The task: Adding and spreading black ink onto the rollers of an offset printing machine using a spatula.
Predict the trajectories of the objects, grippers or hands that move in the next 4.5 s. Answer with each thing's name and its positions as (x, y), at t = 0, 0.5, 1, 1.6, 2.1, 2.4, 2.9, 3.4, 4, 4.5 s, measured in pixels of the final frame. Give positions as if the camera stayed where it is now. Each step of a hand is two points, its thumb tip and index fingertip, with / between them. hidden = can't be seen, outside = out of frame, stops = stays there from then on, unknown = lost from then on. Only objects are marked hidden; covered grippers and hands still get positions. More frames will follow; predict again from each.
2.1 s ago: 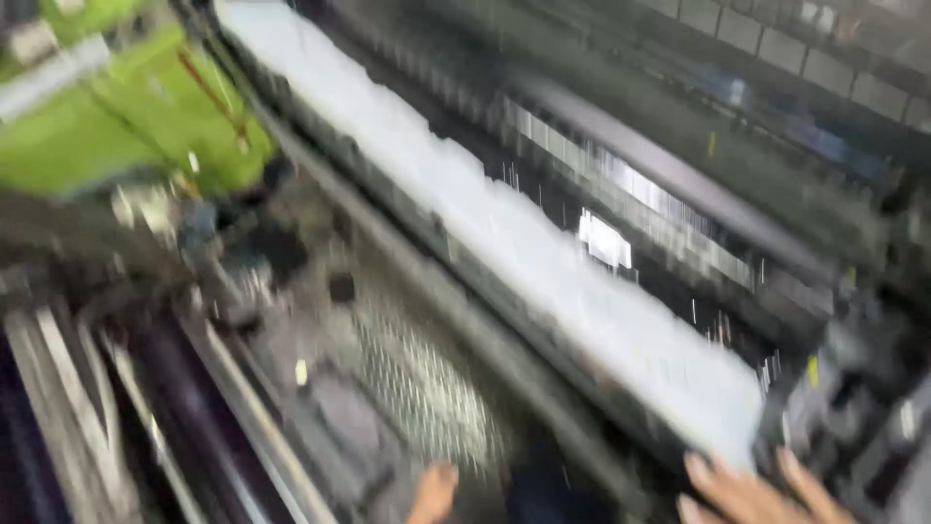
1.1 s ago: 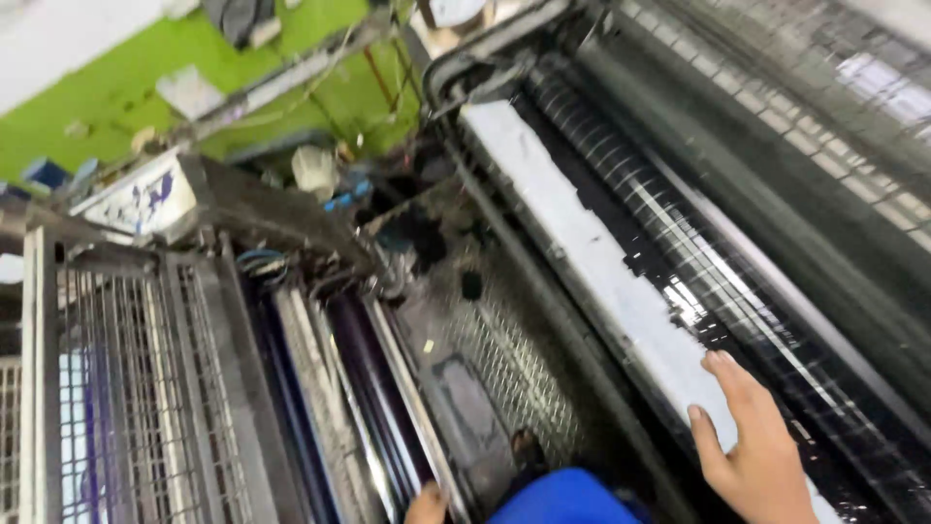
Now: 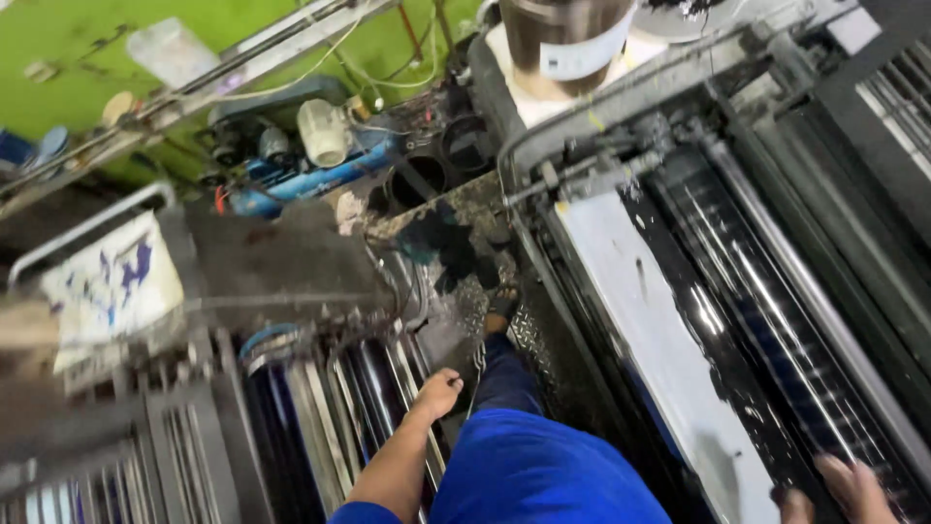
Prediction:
metal can of black ink: (569, 35) (569, 35) (569, 35) (546, 33) (597, 18) (610, 16) outside (589, 3) outside outside
ink spatula with dark handle: hidden outside outside outside (751, 9) (725, 2) outside (675, 41) (641, 126) (574, 151)
left hand: (462, 384)/(457, 377) (454, 180)/(458, 173) (448, 178)/(450, 170) (506, 101)/(515, 28) (547, 98)/outside (556, 100)/outside (542, 80)/outside (545, 88)/outside (545, 83)/outside (549, 75)/outside
right hand: (811, 486)/(865, 469) outside/(474, 28) outside (751, 85)/(779, 4) outside outside outside outside (645, 100)/(675, 126) (581, 152)/(559, 186)

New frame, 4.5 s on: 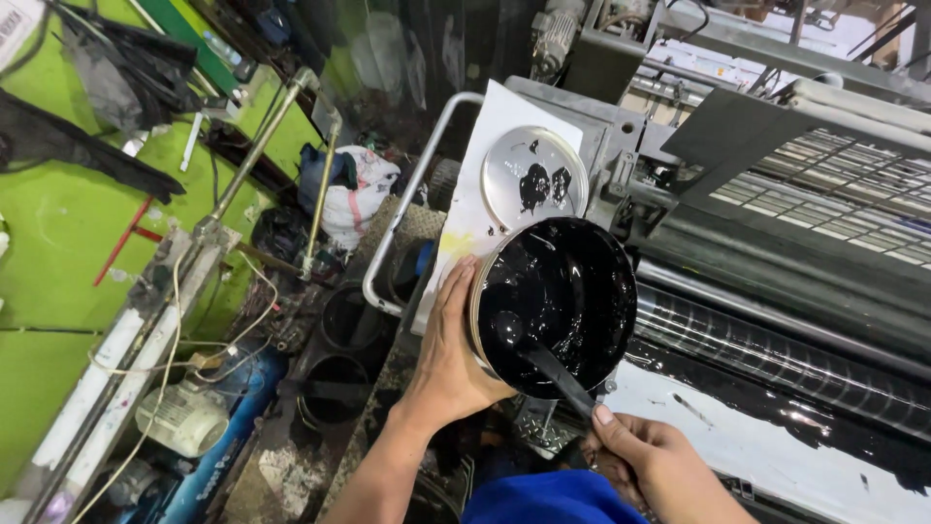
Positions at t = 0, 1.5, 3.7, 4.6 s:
metal can of black ink: (550, 309) (509, 281) (414, 256) (414, 256)
ink spatula with dark handle: (572, 390) (581, 339) outside outside
left hand: (537, 375)/(462, 268) (516, 362)/(433, 289) (681, 426)/(675, 400) (691, 424)/(680, 397)
right hand: (599, 410)/(597, 449) (638, 390)/(592, 414) outside outside

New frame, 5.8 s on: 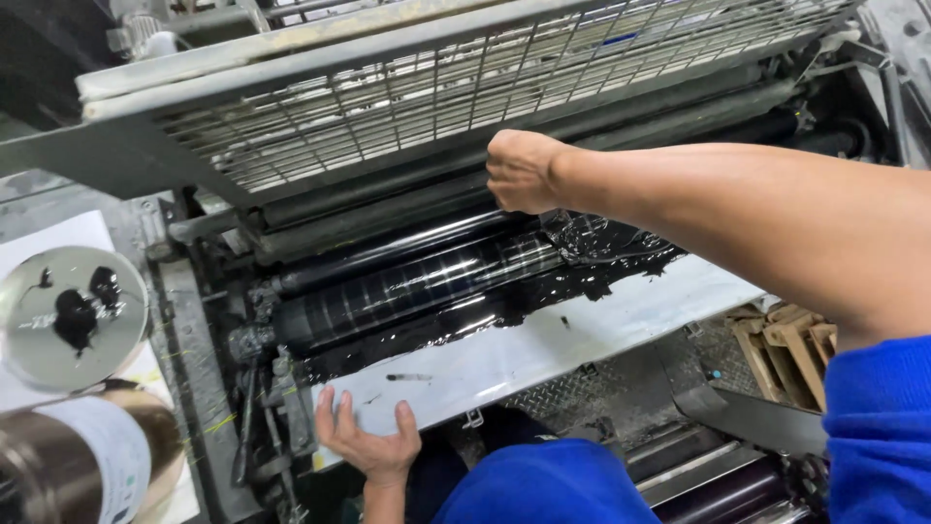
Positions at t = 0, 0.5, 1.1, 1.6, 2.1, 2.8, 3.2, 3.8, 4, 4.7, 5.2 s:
metal can of black ink: (76, 466) (76, 466) (150, 408) (171, 382) (191, 389) (187, 410) (180, 421) (160, 442) (150, 448) (137, 459) (89, 462)
ink spatula with dark handle: (550, 218) (515, 258) (490, 229) outside outside outside (48, 471) (190, 462) (220, 469) (169, 463) (59, 490)
left hand: (399, 401)/(342, 393) (325, 500)/(241, 523) outside outside outside outside outside outside outside outside outside
right hand: (526, 191)/(540, 182) (554, 237)/(570, 221) (541, 277)/(535, 281) outside outside outside (35, 446)/(18, 422) (188, 457)/(217, 426) (225, 472)/(265, 451) (211, 478)/(203, 443) (141, 473)/(105, 467)

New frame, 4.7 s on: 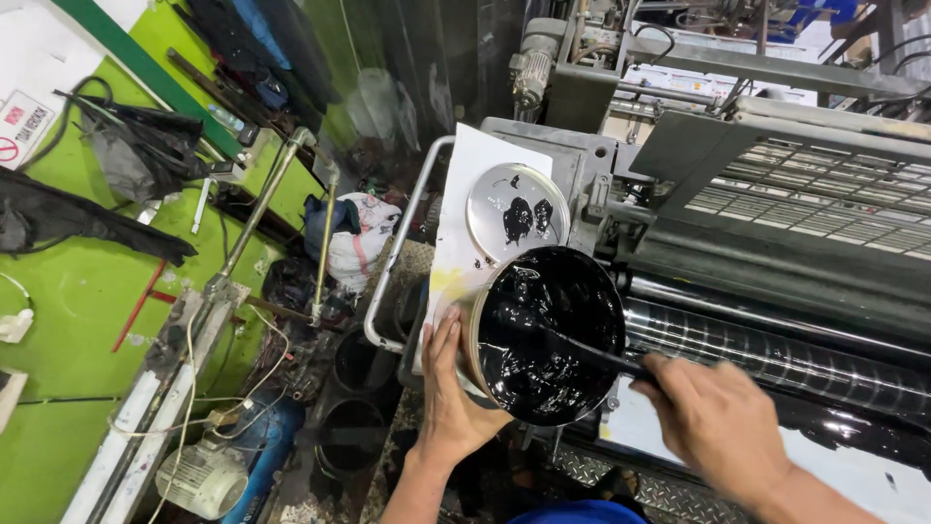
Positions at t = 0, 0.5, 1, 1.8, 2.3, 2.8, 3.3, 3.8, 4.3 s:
metal can of black ink: (544, 335) (492, 313) (484, 305) (451, 303) stops
ink spatula with dark handle: (599, 357) (595, 324) (544, 351) (547, 330) (626, 378) outside (917, 396) outside (890, 391)
left hand: (532, 397)/(452, 325) (503, 389)/(412, 311) (500, 386)/(415, 313) (500, 378)/(438, 355) (632, 444)/(614, 422) (657, 422)/(651, 404) (657, 417)/(654, 401) (659, 416)/(655, 399) (667, 413)/(663, 397)
right hand: (635, 390)/(647, 362) (675, 354)/(685, 335) (614, 372)/(591, 402) (608, 372)/(578, 403) (716, 449)/(699, 425) outside outside outside (909, 382)/(895, 355)

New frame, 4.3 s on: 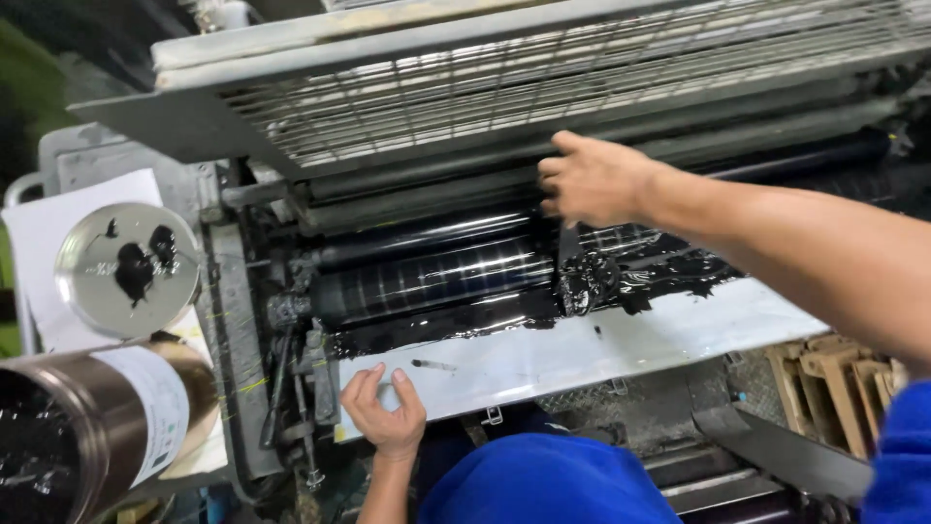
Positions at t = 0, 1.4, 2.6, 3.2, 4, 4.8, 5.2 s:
metal can of black ink: (90, 425) (90, 425) (102, 401) (122, 410) (148, 423) (133, 434) (136, 433)
ink spatula with dark handle: (569, 245) (493, 258) outside outside (93, 387) (201, 417) (249, 434)
left hand: (395, 373)/(375, 366) (356, 431)/(318, 438) (154, 488)/(1, 476) (169, 475)/outside (201, 494)/(9, 515) (174, 497)/outside (171, 490)/outside
right hand: (575, 230)/(566, 203) (516, 236)/(524, 222) outside outside (108, 363)/(56, 361) (194, 423)/(240, 374) (264, 459)/(304, 425)

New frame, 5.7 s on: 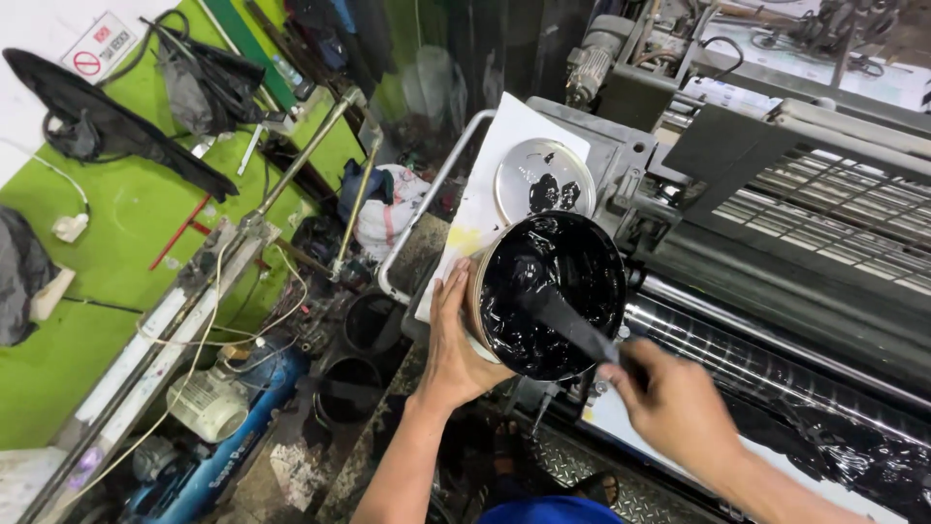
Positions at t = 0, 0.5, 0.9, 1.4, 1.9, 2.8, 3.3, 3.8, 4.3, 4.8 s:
metal can of black ink: (545, 295) (491, 266) (493, 258) (489, 257) (462, 238) (456, 271) (455, 273) (447, 273) (480, 275) (446, 262)
ink spatula with dark handle: (579, 332) (591, 280) (576, 300) (576, 274) (588, 301) (794, 396) (791, 369) (817, 400) (813, 381) (857, 387)
left hand: (533, 357)/(460, 272) (503, 345)/(425, 255) (500, 342)/(429, 256) (499, 340)/(428, 254) (479, 326)/(443, 276) (471, 355)/(463, 317) (469, 357)/(462, 325) (462, 352)/(458, 311) (508, 355)/(485, 259) (459, 341)/(446, 298)
right hand: (605, 374)/(608, 372) (673, 332)/(677, 311) (619, 333)/(589, 349) (618, 331)/(638, 309) (637, 354)/(602, 373) (819, 391)/(845, 383) (840, 359)/(871, 360) (835, 386)/(837, 363) (857, 378)/(886, 380) (920, 396)/(930, 383)

